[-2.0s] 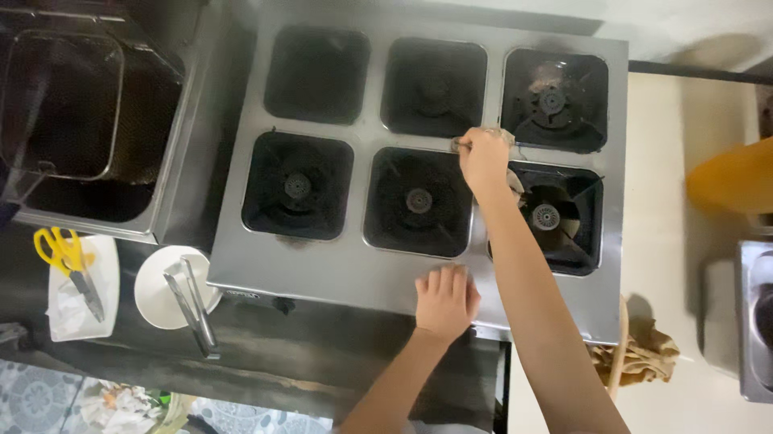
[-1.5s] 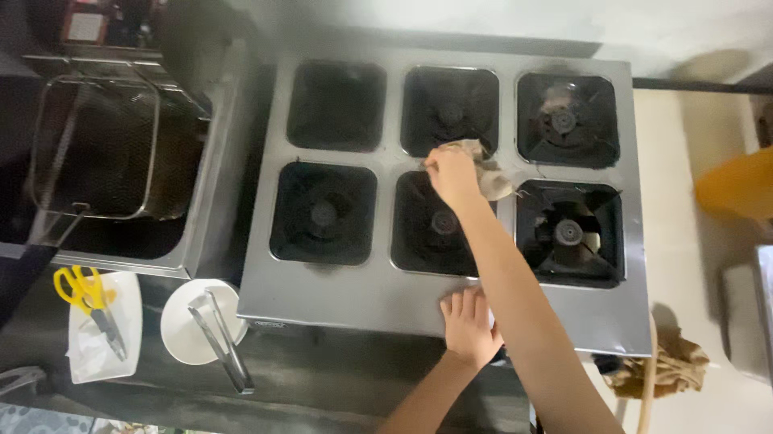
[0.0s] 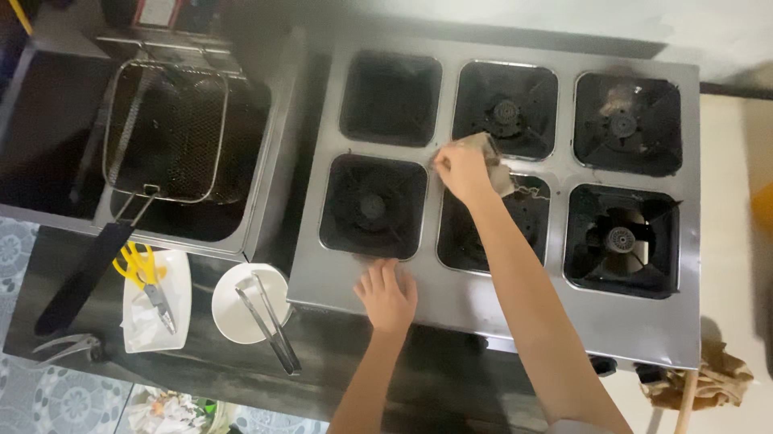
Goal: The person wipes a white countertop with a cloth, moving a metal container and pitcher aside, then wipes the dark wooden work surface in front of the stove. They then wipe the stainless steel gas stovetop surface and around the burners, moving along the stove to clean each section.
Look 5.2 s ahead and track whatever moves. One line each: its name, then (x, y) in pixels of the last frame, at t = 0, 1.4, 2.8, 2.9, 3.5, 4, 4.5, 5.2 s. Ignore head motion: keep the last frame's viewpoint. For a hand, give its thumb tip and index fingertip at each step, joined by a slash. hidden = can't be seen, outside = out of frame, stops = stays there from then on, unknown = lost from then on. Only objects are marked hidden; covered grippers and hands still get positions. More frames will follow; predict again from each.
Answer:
beige wiping cloth: (488, 160) (477, 169) (569, 319) (526, 308) (602, 364) (536, 330) (676, 341) (670, 295)
left hand: (405, 274)/(393, 259) (410, 271)/(399, 259) (405, 269)/(397, 257) (406, 269)/(398, 258) (418, 283)/(410, 267) (415, 281)/(406, 265) (454, 287)/(442, 266) (588, 307)/(580, 277)
right hand: (437, 164)/(439, 163) (433, 178)/(433, 178) (525, 284)/(531, 283) (481, 281)/(484, 280) (567, 321)/(574, 322) (495, 293)/(503, 296) (644, 304)/(654, 304) (663, 304)/(666, 300)

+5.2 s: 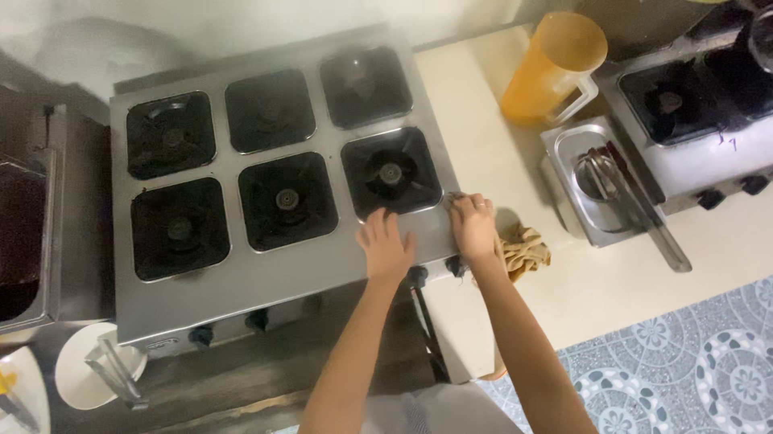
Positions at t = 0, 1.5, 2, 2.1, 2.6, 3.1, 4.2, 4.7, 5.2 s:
beige wiping cloth: (457, 199) (418, 111) (399, 59) (406, 69) (414, 125) (389, 151) (397, 150) (375, 140) (327, 74)
left hand: (411, 236)/(393, 215) (384, 178)/(358, 160) (351, 153)/(323, 150) (349, 157)/(327, 159) (364, 157)/(340, 155) (364, 163)/(332, 143) (366, 167)/(347, 145) (335, 167)/(304, 145) (337, 161)/(306, 146)
right hand: (456, 208)/(456, 204) (422, 118)/(419, 114) (404, 62)/(402, 57) (408, 74)/(406, 69) (420, 129)/(419, 128) (341, 147)/(344, 148) (355, 143)/(355, 143) (337, 118)/(338, 122) (326, 73)/(328, 75)

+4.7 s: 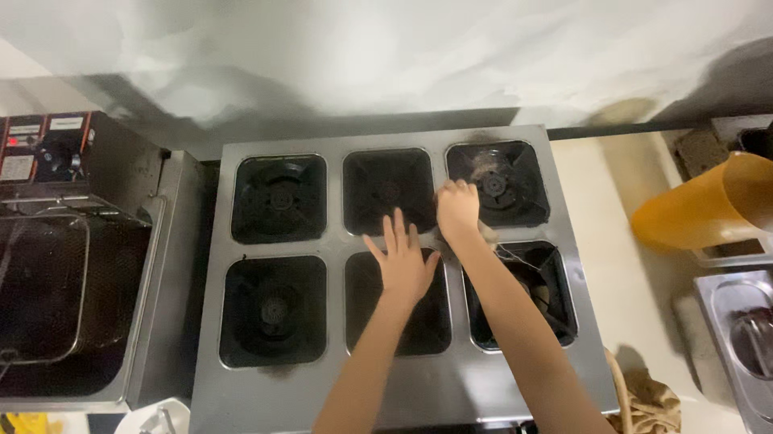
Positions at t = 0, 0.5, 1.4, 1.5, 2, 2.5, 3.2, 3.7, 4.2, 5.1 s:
beige wiping cloth: (479, 228) (437, 146) (478, 182) (474, 173) (434, 145) (377, 150) (352, 201) (362, 263) (374, 335) (593, 356)
left hand: (438, 256)/(408, 225) (444, 253)/(410, 228) (441, 252)/(410, 224) (440, 255)/(410, 228) (365, 246)/(332, 227) (368, 267)/(339, 252) (377, 287)/(336, 265) (335, 330)/(331, 334) (335, 372)/(329, 371) (382, 370)/(428, 370)
right hand: (442, 197)/(442, 199) (436, 145)/(438, 146) (440, 171)/(440, 174) (437, 157)/(438, 157) (392, 138)/(389, 139) (334, 157)/(336, 159) (343, 243)/(341, 244) (345, 310)/(342, 307) (352, 387)/(345, 381) (545, 340)/(549, 335)

